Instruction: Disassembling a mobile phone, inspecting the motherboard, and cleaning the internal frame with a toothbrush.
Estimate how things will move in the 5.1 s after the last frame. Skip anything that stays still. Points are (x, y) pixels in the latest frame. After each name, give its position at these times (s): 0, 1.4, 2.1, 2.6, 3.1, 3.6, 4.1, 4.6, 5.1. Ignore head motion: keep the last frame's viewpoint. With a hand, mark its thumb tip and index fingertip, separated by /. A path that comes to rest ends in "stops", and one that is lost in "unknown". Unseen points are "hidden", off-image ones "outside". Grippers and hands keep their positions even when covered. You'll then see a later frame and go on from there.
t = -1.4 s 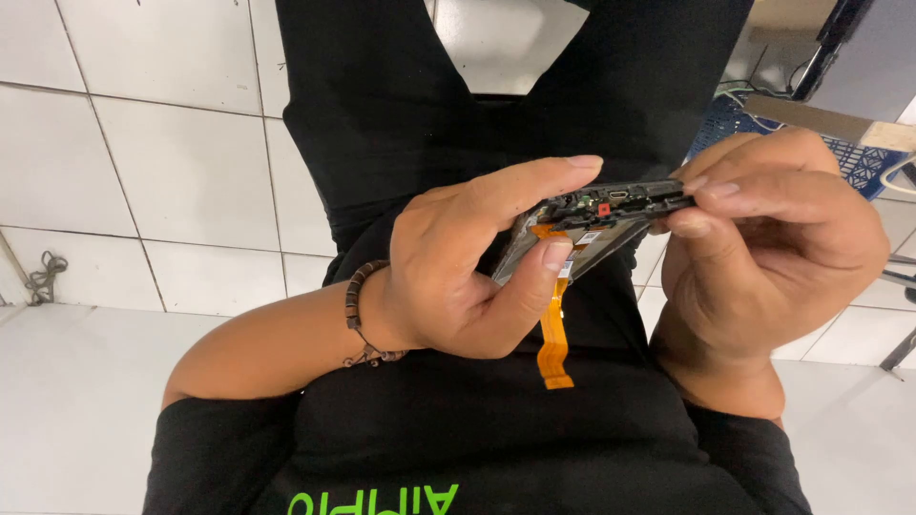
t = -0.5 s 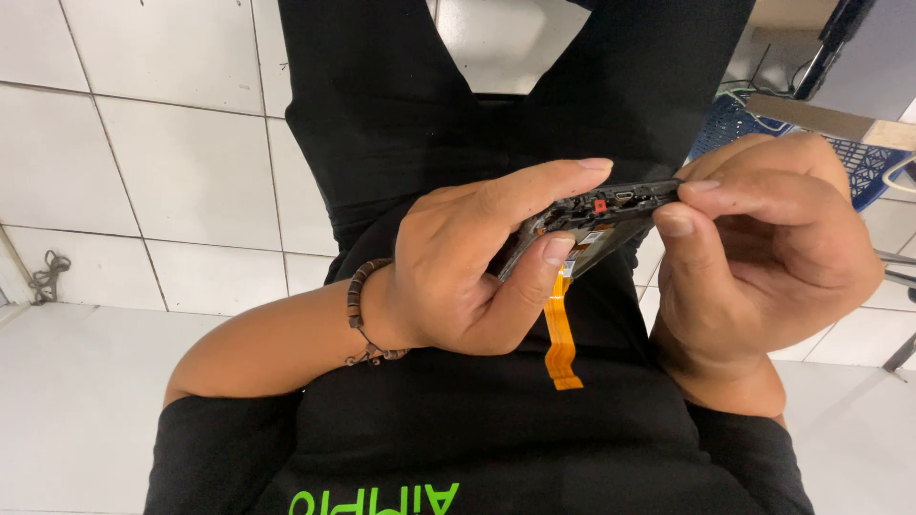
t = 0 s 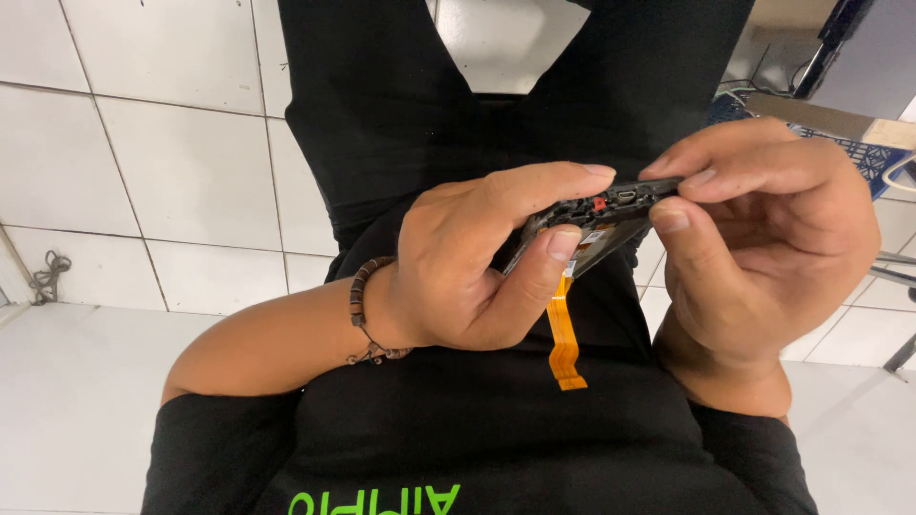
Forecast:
phone frame with screen and orange flex cables: (590, 226) (595, 225) (598, 248) (595, 239) (577, 225) (578, 203) (559, 93) (503, 58) (484, 92)
left hand: (564, 235)/(591, 177) (569, 198)/(595, 174) (579, 234)/(601, 214) (566, 215)/(602, 195) (554, 185)/(597, 166) (515, 151)/(588, 96) (397, 165)/(474, 2) (480, 192)/outside (453, 124)/outside
right hand: (658, 191)/(709, 188) (662, 186)/(656, 162) (674, 230)/(655, 197) (680, 219)/(647, 194) (656, 182)/(648, 167) (700, 153)/(687, 135) (673, 163)/(706, 112) (527, 232)/(561, 140) (860, 52)/(869, 25)

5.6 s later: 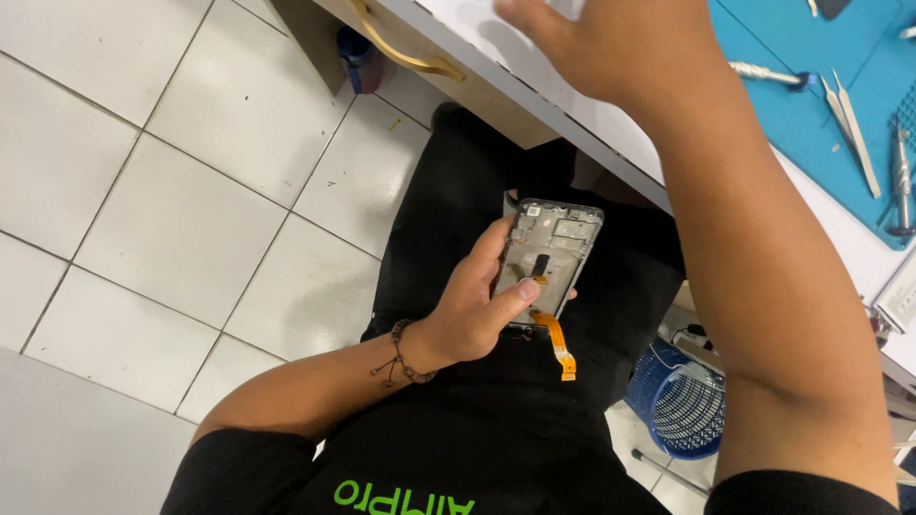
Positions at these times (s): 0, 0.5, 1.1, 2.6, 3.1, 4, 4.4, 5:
phone frame with screen and orange flex cables: (545, 265) (496, 203) outside (567, 36) stops
green motherboard: hidden hidden (836, 218) (586, 144) (653, 232) (672, 273) (677, 276) (662, 280)
small black camera module: hidden hidden hidden hidden (638, 248) (650, 286) stops
left hand: (538, 282)/(549, 222) (495, 199)/(489, 131) outside (566, 166)/(569, 166) (637, 253)/(632, 236) (655, 293)/(651, 281) (659, 295)/(654, 283) (647, 293)/(648, 284)

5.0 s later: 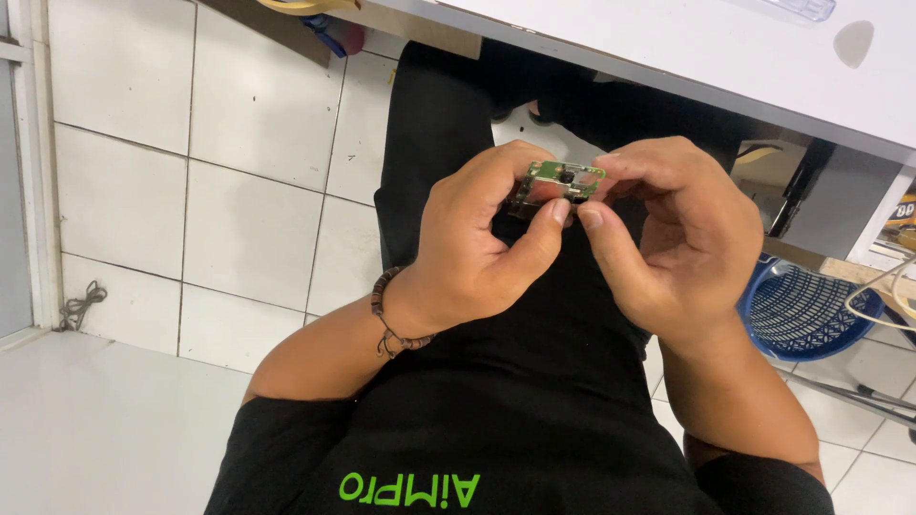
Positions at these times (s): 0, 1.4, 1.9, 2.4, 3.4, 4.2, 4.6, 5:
green motherboard: (558, 186) (465, 146) (509, 185) (587, 251) (590, 246) stops
small black camera module: (578, 199) (480, 150) hidden hidden hidden hidden hidden hidden
small camera module with silver connector: hidden hidden (647, 145) (740, 291) (634, 239) (623, 229) stops
left hand: (562, 204)/(567, 191) (461, 166)/(466, 146) (518, 203)/(520, 196) (593, 264)/(608, 243) (601, 260)/(605, 243) (602, 254)/(594, 245) (596, 252)/(596, 234) (602, 255)/(607, 236)

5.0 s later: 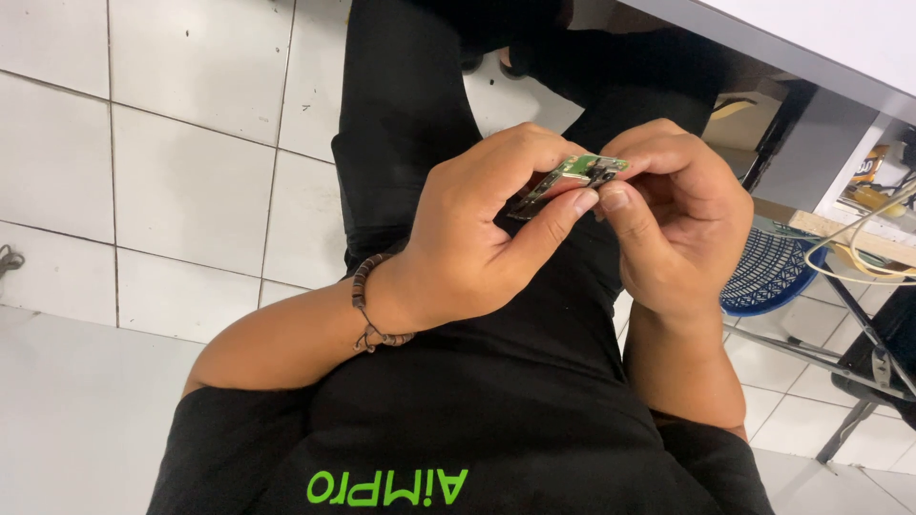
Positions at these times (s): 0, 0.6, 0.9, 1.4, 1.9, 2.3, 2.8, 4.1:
green motherboard: (570, 182) (565, 184) (565, 178) (560, 161) (540, 155) (559, 145) (572, 153) (676, 147)
small camera module with silver connector: (605, 175) (599, 178) (591, 178) (593, 161) (572, 148) (583, 135) (589, 144) (705, 127)
left hand: (588, 196)/(592, 175) (581, 190)/(589, 182) (573, 186)/(565, 185) (574, 169)/(567, 175) (561, 157)/(549, 166) (571, 147)/(568, 142) (583, 168)/(578, 162) unknown
right hand: (610, 183)/(616, 174) (608, 179)/(612, 181) (599, 178)/(603, 186) (614, 166)/(608, 164) (578, 167)/(577, 174) (610, 166)/(601, 140) (589, 167)/(597, 162) (666, 173)/(657, 156)

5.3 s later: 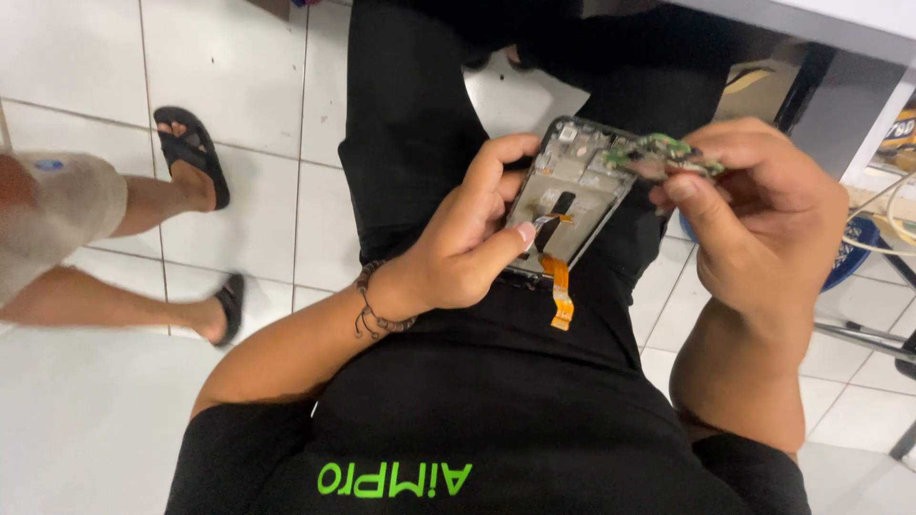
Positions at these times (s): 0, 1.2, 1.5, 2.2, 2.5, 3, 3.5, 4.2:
phone frame with screen and orange flex cables: (567, 203) (402, 139) (353, 109) (421, 105) (413, 100) (439, 102) (460, 94) (466, 83)
left hand: (533, 225)/(547, 149) (342, 159)/(401, 72) (291, 150)/(339, 28) (397, 152)/(400, 38) (391, 140)/(388, 29) (445, 157)/(378, 31) (485, 138)/(416, 22) (508, 194)/(440, 17)

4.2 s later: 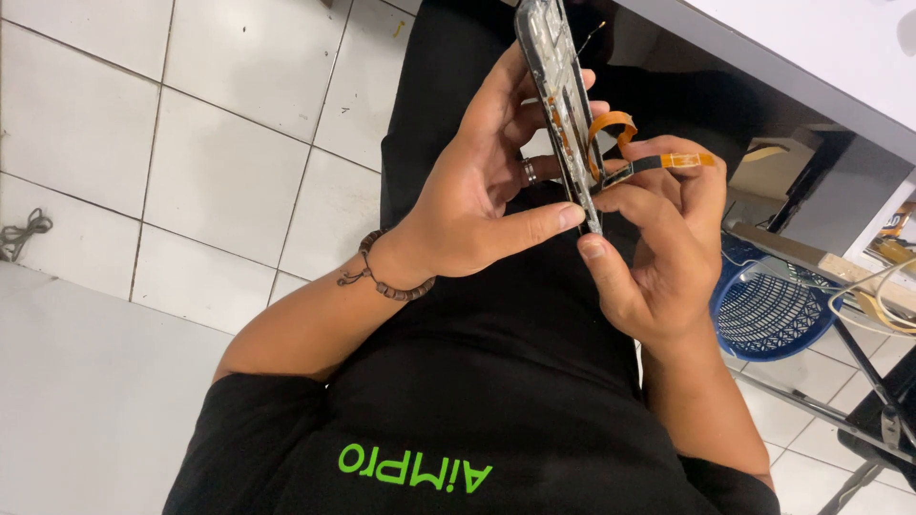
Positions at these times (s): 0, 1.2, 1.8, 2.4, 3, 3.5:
phone frame with screen and orange flex cables: (561, 107) (546, 112) (541, 114) (549, 125) (537, 124) (603, 105)
left hand: (580, 214)/(548, 45) (567, 192)/(487, 23) (558, 186)/(485, 27) (529, 157)/(497, 23) (491, 129)/(476, 42) (565, 176)/outside
right hand: (594, 235)/(596, 199) (592, 228)/(604, 190) (600, 226)/(608, 196) (606, 237)/(615, 207) (576, 244)/(596, 210) (681, 207)/(673, 194)

